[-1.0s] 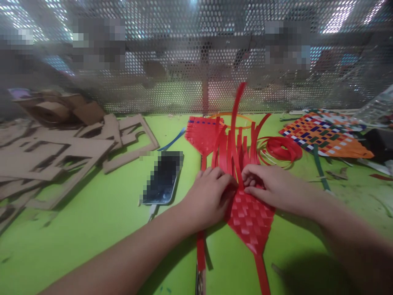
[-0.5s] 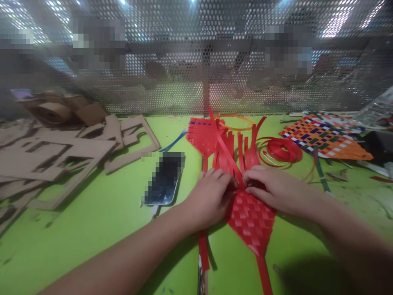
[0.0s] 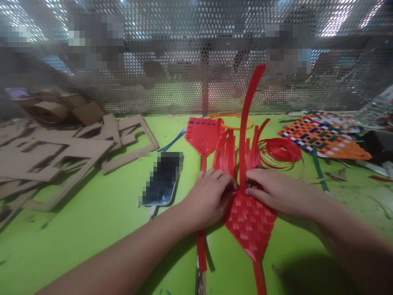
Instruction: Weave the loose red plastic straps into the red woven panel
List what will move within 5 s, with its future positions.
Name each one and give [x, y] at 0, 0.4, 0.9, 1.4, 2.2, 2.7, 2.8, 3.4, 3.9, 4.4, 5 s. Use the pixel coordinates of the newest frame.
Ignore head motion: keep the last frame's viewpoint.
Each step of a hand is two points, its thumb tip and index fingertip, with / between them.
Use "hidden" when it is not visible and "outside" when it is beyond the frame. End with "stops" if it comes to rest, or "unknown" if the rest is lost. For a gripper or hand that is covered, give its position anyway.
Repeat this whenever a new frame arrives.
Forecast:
red woven strap panel: [249, 211] [249, 212] [251, 210] [248, 210] [248, 211] [248, 211] [247, 211] [248, 211] [248, 212] [253, 212] [256, 207]
left hand: [232, 193]/[235, 193] [232, 193]/[234, 193] [233, 194]/[233, 194] [232, 193]/[235, 195] [229, 191]/[235, 187] [229, 192]/[240, 188] [228, 192]/[237, 190] [227, 197]/[231, 194] [229, 196]/[232, 194] [236, 207]/[237, 206] [235, 212]/[247, 192]
right hand: [247, 189]/[252, 193] [247, 190]/[251, 195] [252, 192]/[249, 195] [249, 191]/[247, 196] [251, 192]/[250, 195] [251, 189]/[251, 194] [251, 189]/[252, 194] [249, 188]/[253, 194] [254, 197]/[247, 197] [245, 184]/[253, 186] [266, 168]/[272, 171]

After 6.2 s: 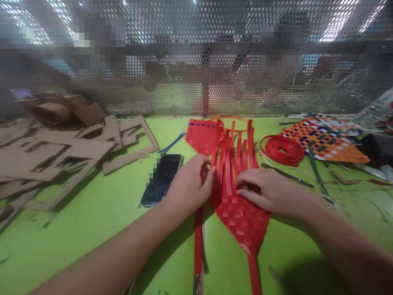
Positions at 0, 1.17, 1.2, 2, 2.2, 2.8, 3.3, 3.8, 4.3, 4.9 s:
left hand: [213, 170]/[212, 168] [224, 191]/[204, 196] [224, 191]/[205, 196] [221, 189]/[208, 198] [223, 188]/[207, 200] [221, 189]/[210, 202] [223, 189]/[209, 204] [220, 189]/[212, 207] [220, 190]/[210, 202] [219, 220]/[214, 210]
right hand: [240, 192]/[238, 194] [241, 190]/[235, 194] [241, 190]/[235, 194] [239, 191]/[235, 191] [239, 191]/[235, 192] [240, 191]/[236, 192] [248, 185]/[246, 192] [239, 194]/[248, 197] [241, 194]/[247, 197] [250, 205]/[245, 199]

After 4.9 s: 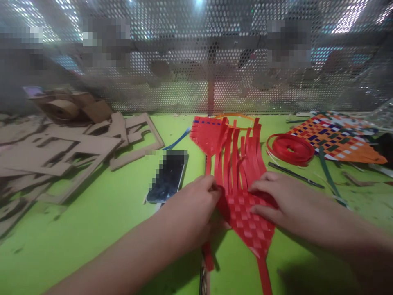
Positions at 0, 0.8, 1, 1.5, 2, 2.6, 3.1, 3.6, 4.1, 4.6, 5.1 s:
red woven strap panel: [245, 207] [247, 208] [247, 208] [248, 208] [248, 208] [249, 209] [249, 209] [249, 208] [249, 208] [249, 209] [257, 208]
left hand: [224, 219]/[219, 208] [222, 218]/[222, 202] [224, 220]/[222, 202] [244, 241]/[222, 208] [243, 240]/[224, 209] [241, 239]/[224, 211] [242, 240]/[224, 207] [237, 236]/[222, 199] [221, 214]/[216, 196] [227, 217]/[221, 202] [269, 260]/[253, 206]
right hand: [256, 205]/[251, 199] [268, 220]/[252, 199] [269, 219]/[250, 195] [269, 220]/[261, 201] [268, 220]/[259, 204] [270, 220]/[271, 209] [269, 220]/[266, 203] [269, 220]/[267, 204] [268, 219]/[250, 191] [266, 220]/[250, 194] [280, 169]/[274, 167]

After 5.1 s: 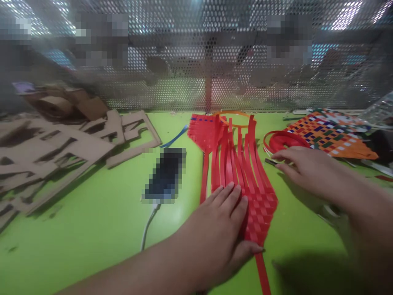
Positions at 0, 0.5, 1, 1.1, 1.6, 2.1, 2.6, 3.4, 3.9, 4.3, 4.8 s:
red woven strap panel: [252, 203] [254, 204] [254, 207] [256, 204] [258, 214] [258, 216] [258, 216] [243, 204] [244, 204] stops
metal tweezers: [273, 163] [278, 150] [271, 142] [251, 150] [222, 161] [221, 163] [223, 161] [233, 154] [231, 156] [230, 156] [260, 133]
left hand: [264, 252]/[249, 201] [275, 261]/[248, 200] [286, 260]/[251, 200] [294, 269]/[252, 201] [262, 242]/[254, 205] [262, 244]/[254, 205] [265, 249]/[252, 202] [222, 179]/[214, 192] [230, 186]/[216, 198] [222, 186]/[213, 197] [221, 187]/[213, 194]
right hand: [276, 165]/[270, 163] [274, 155]/[270, 154] [263, 149]/[252, 146] [243, 152]/[238, 156] [212, 174]/[214, 180] [211, 177]/[212, 185] [212, 172]/[214, 177] [225, 154]/[227, 162] [225, 156]/[226, 165] [223, 157]/[224, 167] [250, 138]/[249, 149]

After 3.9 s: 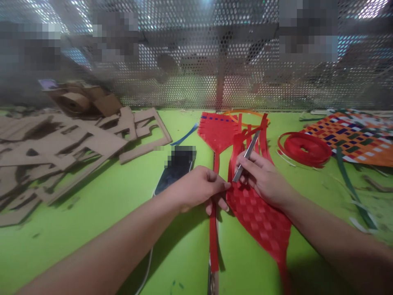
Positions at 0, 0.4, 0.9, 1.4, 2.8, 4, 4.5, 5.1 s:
red woven strap panel: [259, 210] [258, 210] [261, 209] [258, 207] [250, 197] [255, 197] [259, 201] [263, 203]
metal tweezers: [246, 157] [245, 158] [281, 134] [287, 159] [287, 159] [287, 159] [289, 161] [299, 156]
left hand: [244, 189]/[228, 200] [233, 188]/[224, 199] [233, 189]/[224, 196] [229, 186]/[220, 196] [219, 180]/[216, 188] [222, 176]/[219, 187] [231, 184]/[228, 190] [279, 256]/[257, 202]
right hand: [238, 158]/[239, 166] [237, 159]/[236, 168] [269, 140]/[265, 150] [287, 180]/[295, 184] [267, 185]/[271, 183] [274, 182]/[282, 185] [288, 169]/[301, 177] [292, 164]/[297, 170]

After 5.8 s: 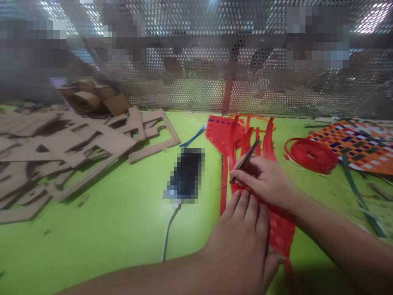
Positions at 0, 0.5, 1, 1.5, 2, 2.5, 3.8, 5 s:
red woven strap panel: [273, 216] [273, 217] [273, 217] [273, 218] [269, 203] [268, 203] [268, 201] [267, 205]
metal tweezers: [245, 161] [246, 159] [245, 161] [244, 162] [290, 149] [324, 194] [307, 199] [306, 213]
right hand: [231, 172]/[233, 172] [232, 171]/[231, 173] [233, 172]/[232, 174] [231, 174]/[231, 176] [271, 158]/[271, 165] [290, 194]/[286, 189] [292, 201]/[283, 193] [268, 201]/[265, 192]

